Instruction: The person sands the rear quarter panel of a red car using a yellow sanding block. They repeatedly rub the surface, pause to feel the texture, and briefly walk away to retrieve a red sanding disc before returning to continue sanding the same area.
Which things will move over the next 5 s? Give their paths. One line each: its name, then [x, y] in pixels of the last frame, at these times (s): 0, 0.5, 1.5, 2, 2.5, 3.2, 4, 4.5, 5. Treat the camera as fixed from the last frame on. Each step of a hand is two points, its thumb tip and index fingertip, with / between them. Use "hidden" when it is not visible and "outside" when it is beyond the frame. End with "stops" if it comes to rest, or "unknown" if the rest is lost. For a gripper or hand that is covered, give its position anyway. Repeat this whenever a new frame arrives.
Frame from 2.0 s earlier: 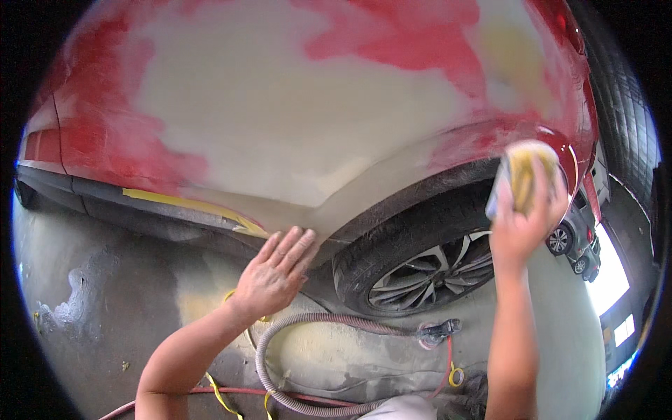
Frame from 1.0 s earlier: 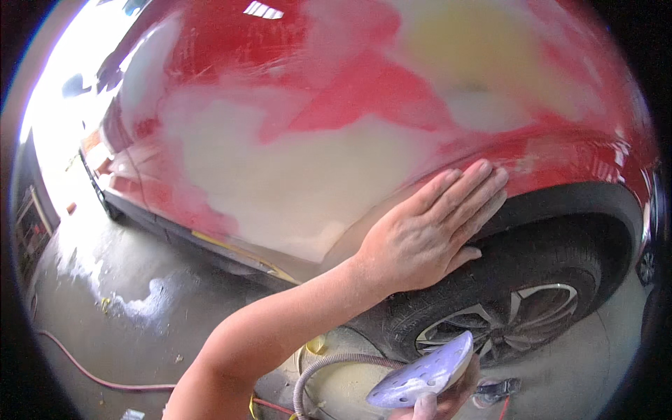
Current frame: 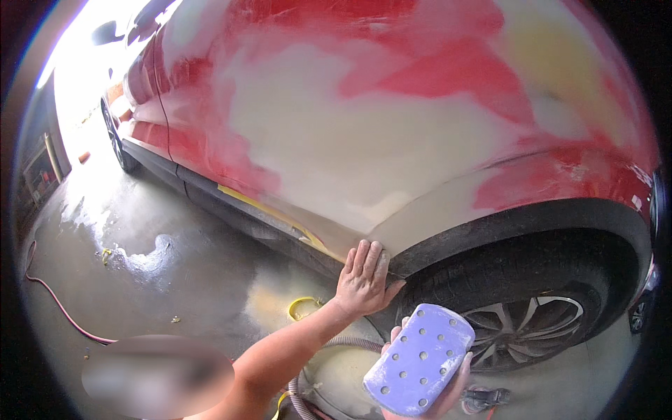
yellow sanding block with purple sandpaper: [419, 360] [398, 350] [397, 283] [405, 279] [359, 258] [332, 234] [337, 239] [326, 231] [320, 227]
left hand: [398, 283]/[384, 251] [391, 290]/[412, 263] [291, 306]/[313, 295] [223, 335]/[232, 326] [234, 344]/[243, 336] [226, 330]/[237, 323] [224, 323]/[233, 314] [223, 319]/[231, 309] [222, 316]/[230, 305]
right hand: [466, 350]/[421, 331] [443, 372]/[427, 318] [384, 299]/[379, 283] [390, 291]/[382, 282] [351, 273]/[337, 262] [334, 252]/[311, 239] [338, 253]/[318, 243] [317, 248]/[314, 227] [314, 250]/[310, 230]

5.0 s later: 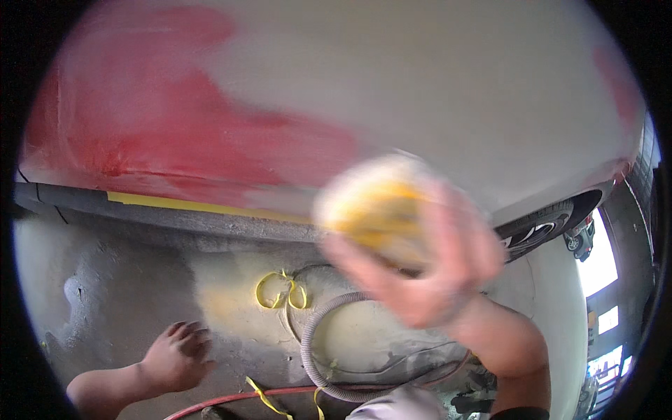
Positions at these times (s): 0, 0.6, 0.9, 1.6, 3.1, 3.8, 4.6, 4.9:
yellow sanding block with purple sandpaper: [380, 213] [313, 194] [491, 246] [385, 204] [375, 346] [406, 331] [453, 316] [471, 307]
left hand: [210, 368]/[207, 347] [239, 370]/[240, 348] [197, 363]/[194, 343] [268, 372]/[270, 347] [398, 243]/[404, 183] [340, 256]/[339, 205] [330, 263]/[343, 231] [327, 283]/[346, 244]
right hand: [371, 251]/[377, 227] [260, 229]/[269, 179] [461, 259]/[467, 250] [317, 234]/[344, 201] [365, 368]/[346, 352] [404, 353]/[393, 322] [478, 305]/[450, 287] [503, 301]/[472, 280]

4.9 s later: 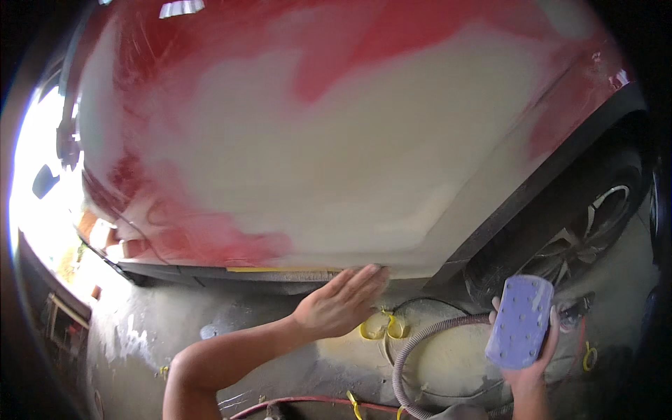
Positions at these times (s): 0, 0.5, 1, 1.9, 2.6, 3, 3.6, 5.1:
yellow sanding block with purple sandpaper: [520, 321] [482, 304] [344, 278] [362, 274] [383, 270] [407, 269] [395, 275] [413, 286]
left hand: [372, 308]/[382, 278] [156, 232]/[155, 209] [150, 221]/[145, 194] [145, 221]/[141, 192] stops
right hand: [557, 310]/[520, 290] [518, 312]/[500, 285] [343, 269]/[384, 289] [361, 264]/[403, 287] [392, 259]/[435, 279] [412, 263]/[450, 282] [398, 265]/[436, 282] [417, 271]/[450, 293]

